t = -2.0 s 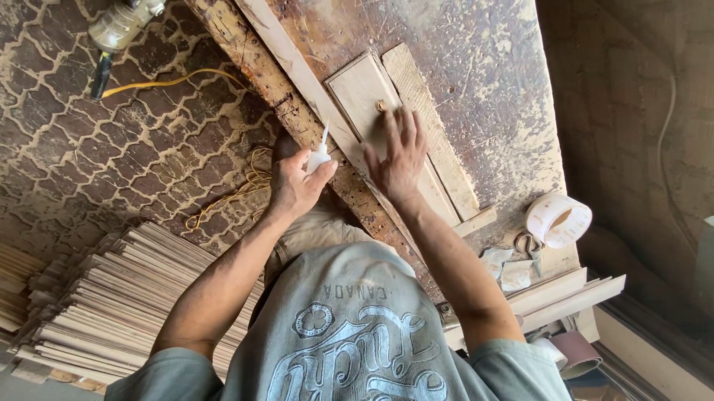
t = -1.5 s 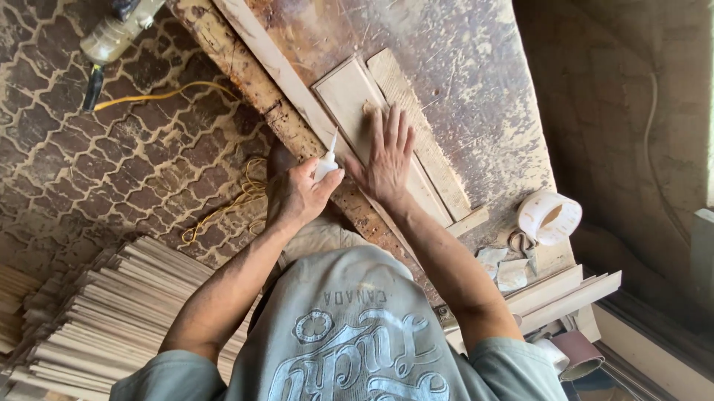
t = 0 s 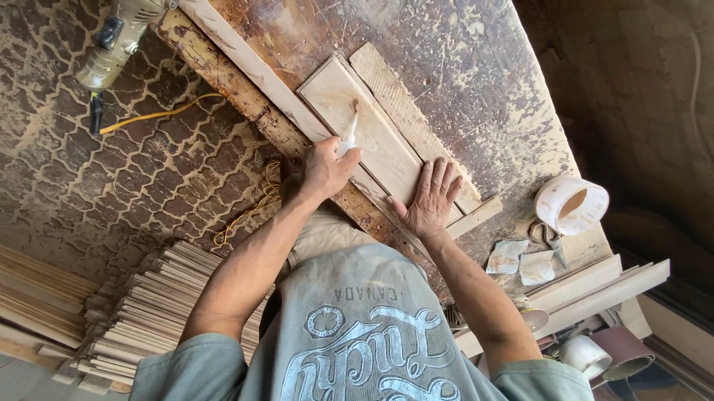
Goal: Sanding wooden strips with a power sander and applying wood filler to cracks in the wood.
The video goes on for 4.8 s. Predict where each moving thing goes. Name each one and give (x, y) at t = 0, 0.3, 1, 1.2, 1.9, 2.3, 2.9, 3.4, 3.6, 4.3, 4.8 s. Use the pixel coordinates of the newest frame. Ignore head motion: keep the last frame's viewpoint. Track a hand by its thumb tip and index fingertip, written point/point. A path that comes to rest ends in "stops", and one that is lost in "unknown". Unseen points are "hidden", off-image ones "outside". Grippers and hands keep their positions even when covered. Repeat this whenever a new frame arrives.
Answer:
small white glue bottle: (346, 143) (343, 138) (377, 210) (395, 234) (507, 263) (507, 263) (507, 263) (458, 251) (444, 236) (455, 171) (450, 150)
olive disc sander with yellow cord: (116, 47) (116, 47) (116, 47) (116, 47) (116, 47) outside (189, 45) (189, 45) (189, 45) hidden hidden
left hand: (356, 149)/(341, 163) (352, 144)/(343, 159) (379, 222)/(377, 214) (388, 245)/(396, 233) (184, 11)/outside outside (339, 174)/(329, 167) (459, 263)/(453, 256) (442, 239)/(434, 235) (446, 173)/(449, 158) (445, 151)/(450, 142)
right hand: (386, 199)/(428, 161) (385, 198)/(427, 160) (374, 220)/(377, 224) (392, 241)/(403, 227) (488, 263)/(506, 279) (330, 228)/(344, 212) (472, 258)/(492, 267) (447, 249)/(458, 243) (440, 247)/(444, 238) (555, 263)/(561, 261) (573, 207)/(574, 207)

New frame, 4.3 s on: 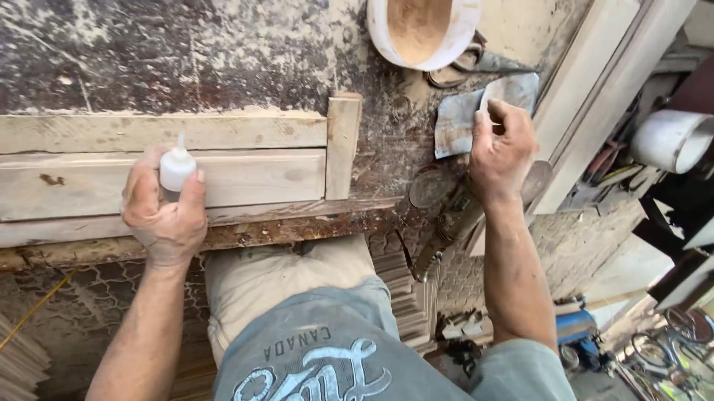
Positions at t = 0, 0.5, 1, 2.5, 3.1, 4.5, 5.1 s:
small white glue bottle: (177, 167) (159, 139) (151, 127) (154, 128) (151, 127) (265, 166) (290, 149)
worn blue-grey sandpaper piece: (456, 123) (456, 123) (456, 123) (397, 142) (325, 160) (355, 172) (366, 166)
left hand: (193, 166)/(173, 149) (177, 135)/(156, 127) (175, 129)/(146, 118) (176, 127)/(153, 118) (178, 125)/(142, 118) (269, 171)/(268, 170) (282, 164)/(278, 171)
right hand: (480, 112)/(486, 102) (430, 16)/(432, 15) (308, 146)/(311, 147) (387, 147)/(394, 128) (327, 156)/(323, 151) (361, 177)/(352, 171) (367, 172)/(360, 165)

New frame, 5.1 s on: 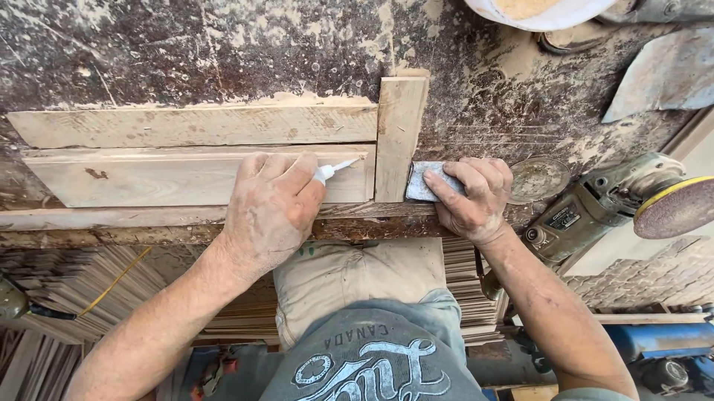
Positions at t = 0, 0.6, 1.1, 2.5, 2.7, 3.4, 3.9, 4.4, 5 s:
small white glue bottle: (322, 174) (312, 176) (310, 174) (329, 251) (413, 220) (552, 146) stops
olive disc sander with yellow cord: (9, 299) (9, 299) (9, 299) (9, 299) (9, 299) outside outside outside outside
worn blue-grey sandpaper piece: (430, 182) (431, 182) (429, 184) (514, 314) stops
left hand: (318, 183)/(313, 192) (306, 188)/(301, 199) (305, 189)/(298, 198) (339, 311)/(319, 288) (401, 293)/(392, 276) outside outside outside/(161, 349) (150, 328)/(110, 311)
right hand: (432, 182)/(423, 175) (433, 184)/(425, 177) (433, 184)/(426, 178) (416, 238)/(435, 210) (394, 283)/(398, 239) (484, 218)/(528, 214) (147, 372)/(146, 316) (274, 367)/(253, 329) (275, 324)/(250, 294)

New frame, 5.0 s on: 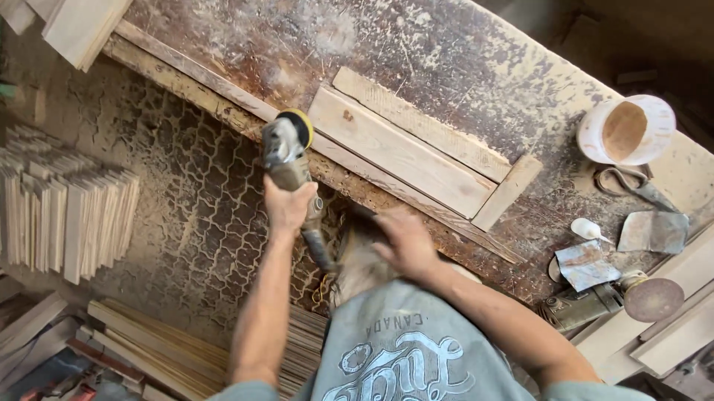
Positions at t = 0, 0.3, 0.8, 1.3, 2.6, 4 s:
olive disc sander with yellow cord: (292, 173) (321, 158) (336, 172) (372, 179) (414, 202) (323, 179)
left hand: (322, 187)/(290, 168) (331, 184)/(313, 158) (340, 195)/(319, 169) (376, 207)/(353, 174) (408, 227)/(391, 193) (327, 204)/(309, 175)
right hand: (375, 247)/(377, 214) (461, 236)/(485, 204) (449, 236)/(473, 204) (457, 231)/(497, 197) (495, 212)/(500, 189) (474, 193)/(480, 183)

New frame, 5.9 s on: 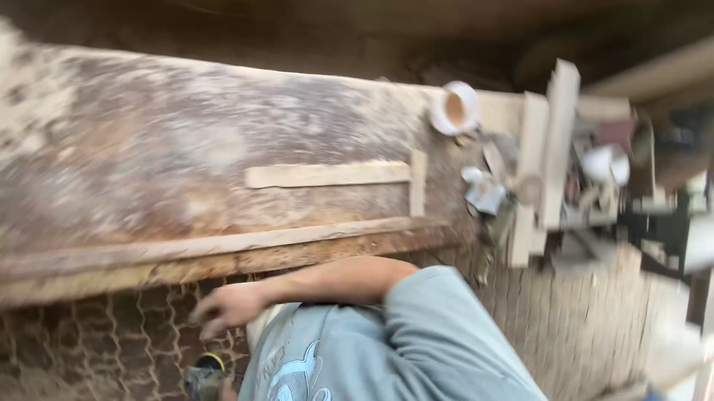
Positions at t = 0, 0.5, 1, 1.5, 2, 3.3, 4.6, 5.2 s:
olive disc sander with yellow cord: hidden hidden hidden (310, 353) (329, 385) (366, 236) (404, 230) (278, 256)
long pale wooden board: hidden (569, 165) (550, 193) (435, 175) (307, 217) (323, 214) stops
right hand: (210, 339)/(200, 327) (553, 212)/(562, 209) (538, 253)/(538, 237) (506, 261)/(489, 216) (384, 232)/(370, 206) (432, 222)/(438, 203) (422, 189)/(424, 197) (413, 192)/(435, 199)

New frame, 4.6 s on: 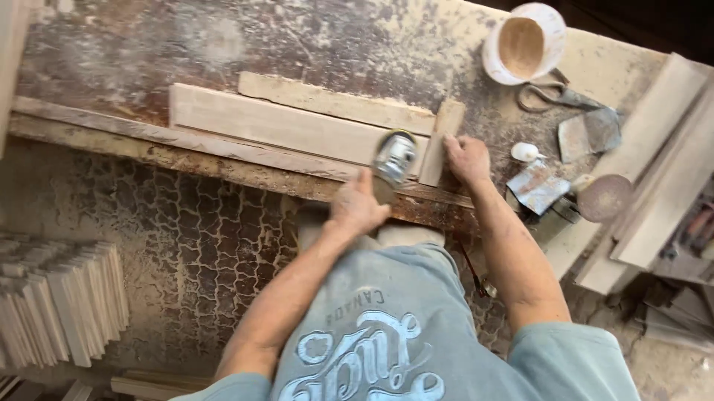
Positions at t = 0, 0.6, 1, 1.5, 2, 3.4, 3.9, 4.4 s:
olive disc sander with yellow cord: (387, 178) (230, 158) (220, 151) (399, 191) (181, 153) (380, 195) (171, 165) (335, 202)
left hand: (387, 208)/(367, 175) (245, 178)/(214, 157) (238, 173)/(209, 151) (390, 215)/(377, 188) (214, 174)/(174, 156) (371, 221)/(357, 193) (194, 186)/(164, 166) (328, 224)/(312, 202)
right hand: (444, 140)/(447, 153) (431, 142)/(457, 159) (429, 143)/(457, 156) (431, 142)/(452, 155) (434, 145)/(451, 154) (429, 143)/(453, 153) (430, 145)/(452, 157) (436, 146)/(457, 157)

